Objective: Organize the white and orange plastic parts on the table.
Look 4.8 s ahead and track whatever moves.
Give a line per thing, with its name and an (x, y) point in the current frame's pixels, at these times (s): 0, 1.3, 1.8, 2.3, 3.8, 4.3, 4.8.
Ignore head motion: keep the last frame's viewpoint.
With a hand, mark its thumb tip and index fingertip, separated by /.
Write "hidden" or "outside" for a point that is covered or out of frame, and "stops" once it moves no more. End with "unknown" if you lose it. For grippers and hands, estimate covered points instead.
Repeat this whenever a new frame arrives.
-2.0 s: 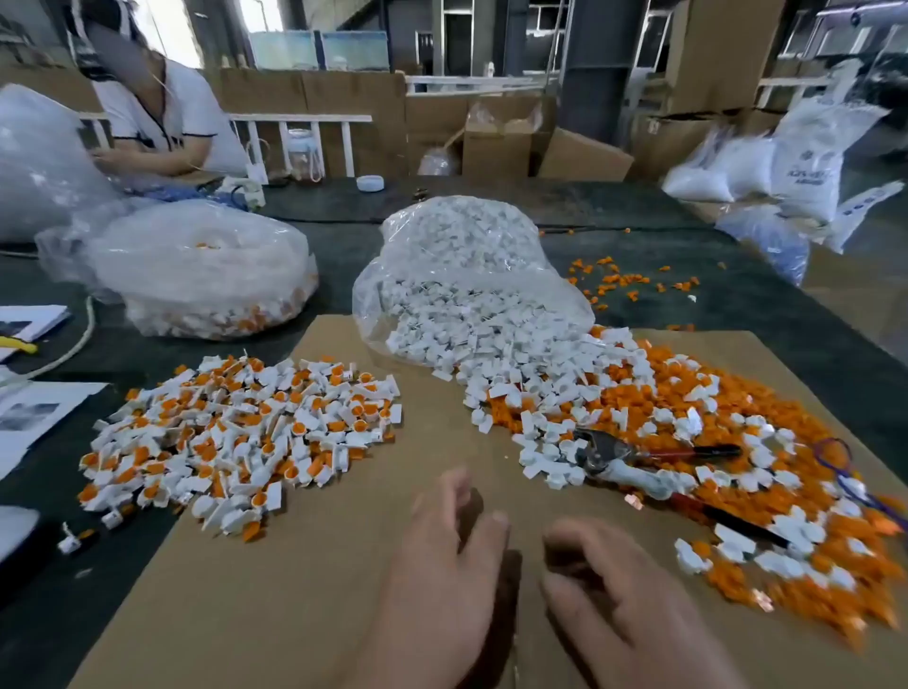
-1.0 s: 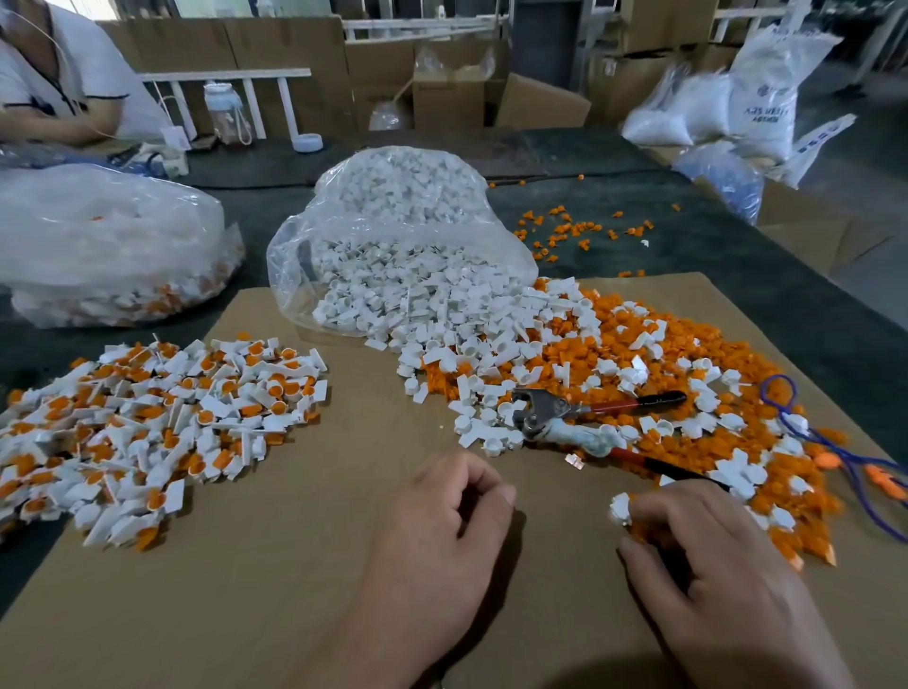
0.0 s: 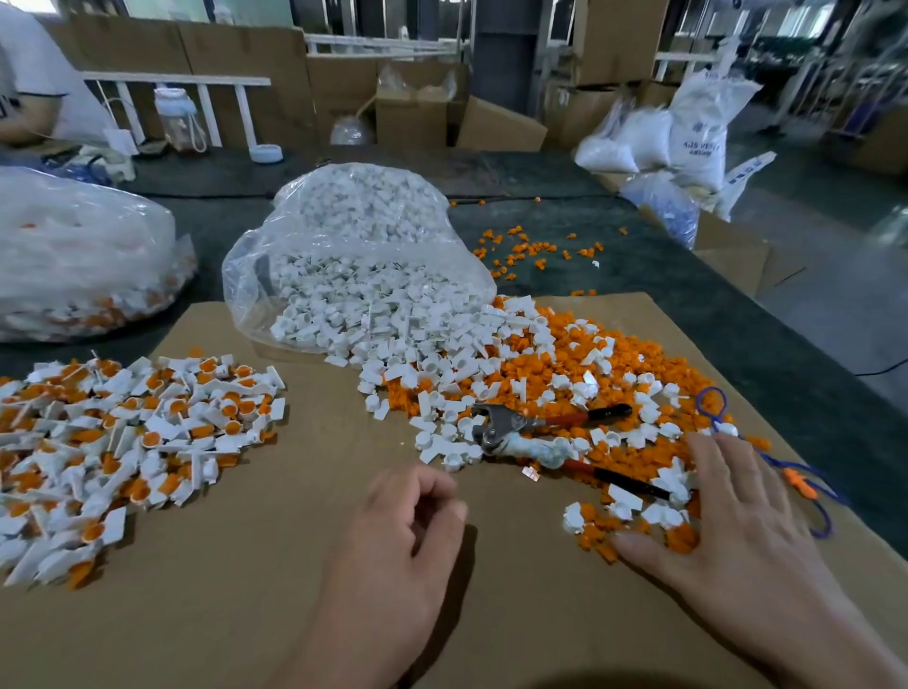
red-handled pliers with taped grip: (543, 442) (543, 442) (543, 442) (543, 442) (543, 442) (538, 436) (485, 418)
blue cord with orange earplugs: (785, 469) (748, 432) (816, 503) (794, 535) (832, 492) stops
pile of loose orange and white parts: (603, 405) (603, 401) (603, 401) (603, 401) (593, 402) (577, 384) (555, 368)
left hand: (462, 505)/(459, 486) (504, 514)/(452, 425) (497, 511)/(449, 431) (496, 516)/(453, 441) (514, 523)/(440, 419) (564, 541)/(450, 392) (491, 468)/(426, 382)
right hand: (620, 534)/(692, 419) (778, 434)/(773, 456) outside/(890, 78) (814, 447)/(833, 468) (679, 387)/(696, 382) (589, 525)/(611, 399) (494, 446)/(527, 401)

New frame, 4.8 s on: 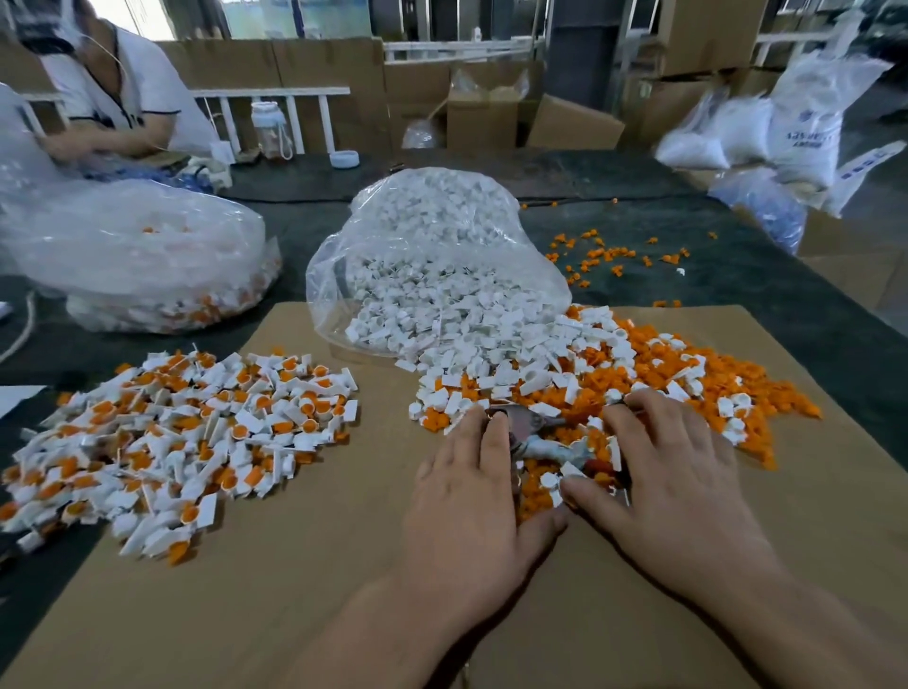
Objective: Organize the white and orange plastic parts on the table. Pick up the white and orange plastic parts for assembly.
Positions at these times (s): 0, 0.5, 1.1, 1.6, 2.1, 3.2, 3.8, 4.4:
pile of assembled white-and-orange parts: (184, 438) (184, 438) (132, 440) (111, 439) (241, 418) stops
small orange plastic insert: hidden hidden hidden hidden hidden (571, 453) (571, 440) (587, 428)
left hand: (564, 494)/(496, 395) (418, 360)/(405, 353) (312, 371)/(271, 343) (326, 353)/(310, 341) (541, 511)/(475, 470) (518, 465)/(522, 460) (523, 459)/(519, 466) (496, 442)/(513, 443)
right hand: (567, 470)/(604, 423) (579, 459)/(596, 432) (589, 455)/(611, 431) (570, 453)/(580, 436) (595, 546)/(645, 507) (556, 462)/(558, 443) (562, 445)/(552, 434) (593, 416)/(574, 418)

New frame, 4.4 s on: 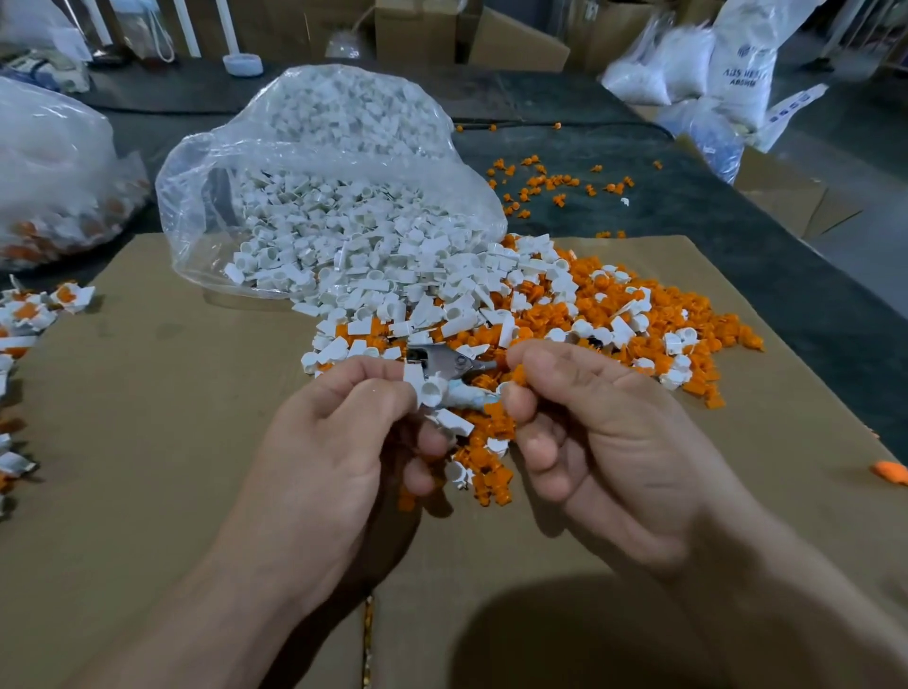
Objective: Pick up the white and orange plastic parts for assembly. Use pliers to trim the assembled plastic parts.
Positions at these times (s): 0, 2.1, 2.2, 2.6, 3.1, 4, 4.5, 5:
red-handled pliers with taped grip: (472, 381) (472, 381) (472, 381) (481, 386) (481, 380) (525, 400) (527, 406) (531, 414)
small white plastic housing: (423, 385) (446, 419) (438, 416) (399, 380) (381, 372) (393, 365) (391, 366) (406, 375)
small orange plastic insert: (519, 375) hidden hidden (416, 387) (400, 378) (413, 372) (413, 371) (426, 385)
left hand: (406, 398)/(427, 400) (472, 446)/(473, 417) (468, 444)/(468, 416) (421, 406)/(416, 382) (404, 388)/(402, 371) (433, 403)/(415, 365) (410, 393)/(409, 363) (423, 405)/(423, 381)

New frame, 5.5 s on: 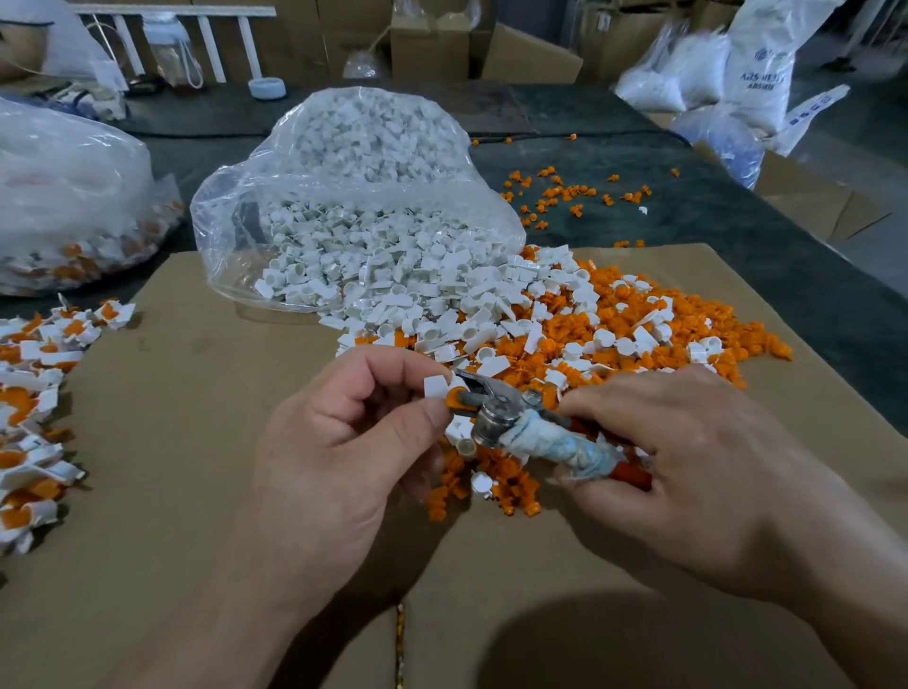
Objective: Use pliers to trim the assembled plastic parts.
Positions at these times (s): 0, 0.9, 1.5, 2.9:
red-handled pliers with taped grip: (556, 432) (549, 416) (517, 401) (546, 403)
small white plastic housing: (438, 388) (412, 388) (470, 404) (503, 443)
small orange plastic insert: (457, 398) (429, 393) (486, 410) (531, 435)
left hand: (448, 409)/(449, 382) (415, 397)/(414, 406) (522, 467)/(478, 388) (538, 495)/(506, 415)
right hand: (562, 467)/(553, 447) (536, 466)/(566, 410) (505, 408)/(512, 375) (517, 449)/(509, 436)

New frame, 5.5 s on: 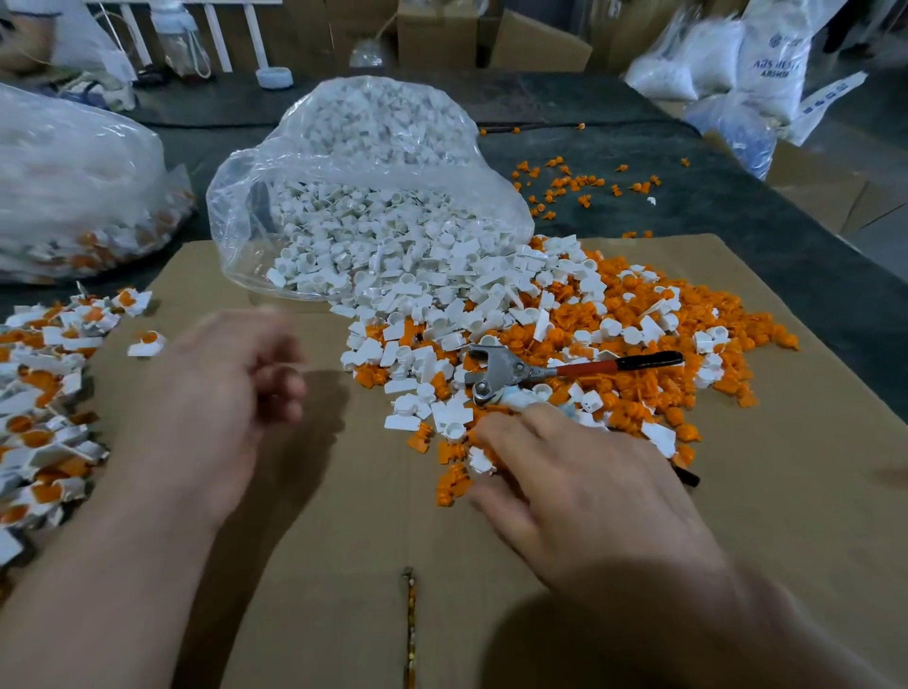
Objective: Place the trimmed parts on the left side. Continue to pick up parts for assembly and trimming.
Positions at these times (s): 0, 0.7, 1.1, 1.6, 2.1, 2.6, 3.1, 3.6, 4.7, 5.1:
small white plastic housing: hidden (414, 391) (441, 384) (447, 366) (446, 401) (463, 395) (473, 399) (483, 418) (439, 389) (438, 388)
small orange plastic insert: hidden hidden (516, 396) (530, 382) (531, 377) (519, 392) (504, 405) hidden (456, 396) (455, 395)
left hand: (296, 316)/(299, 326) (415, 390)/(413, 396) (447, 396)/(453, 373) (463, 393)/(457, 354) (440, 356)/(448, 404) (485, 412)/(467, 416) (480, 411)/(485, 394) (495, 442)/(494, 423) (450, 405)/(450, 384) (450, 405)/(450, 387)
right hand: (457, 483)/(462, 426) (448, 464)/(440, 422) (504, 399)/(501, 402) (531, 415)/(502, 375) (536, 384)/(503, 389) (533, 393)/(510, 370) (510, 406)/(497, 415) (502, 436)/(475, 417) (573, 432)/(551, 342) (558, 415)/(557, 354)

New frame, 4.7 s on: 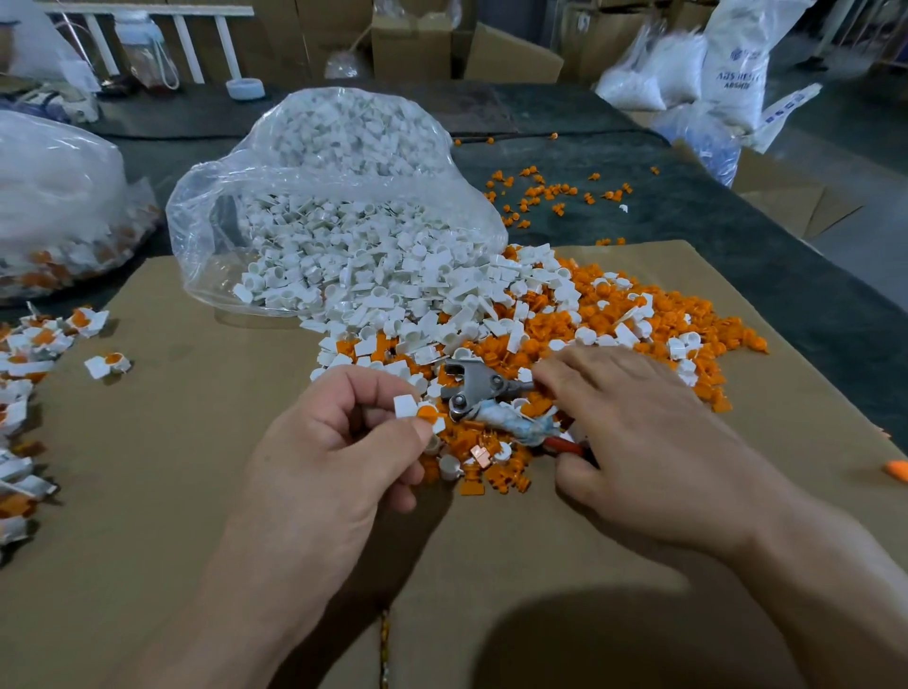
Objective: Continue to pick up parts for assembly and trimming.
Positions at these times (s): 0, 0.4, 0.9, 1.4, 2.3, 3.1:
red-handled pliers with taped grip: (516, 406) (518, 402) (531, 376) (517, 403) (523, 422) (529, 433)
small white plastic housing: (409, 408) (408, 407) (381, 378) (383, 378) (404, 393) (405, 390)
small orange plastic insert: (427, 415) (426, 413) (401, 382) (406, 384) (424, 403) (424, 402)
left hand: (422, 424)/(420, 403) (422, 423)/(420, 406) (413, 410)/(399, 378) (414, 408)/(399, 372) (416, 418)/(419, 389) (414, 410)/(417, 384)
right hand: (549, 447)/(525, 354) (533, 430)/(532, 366) (553, 427)/(538, 359) (544, 446)/(534, 411) (535, 472)/(522, 389) (525, 457)/(551, 461)

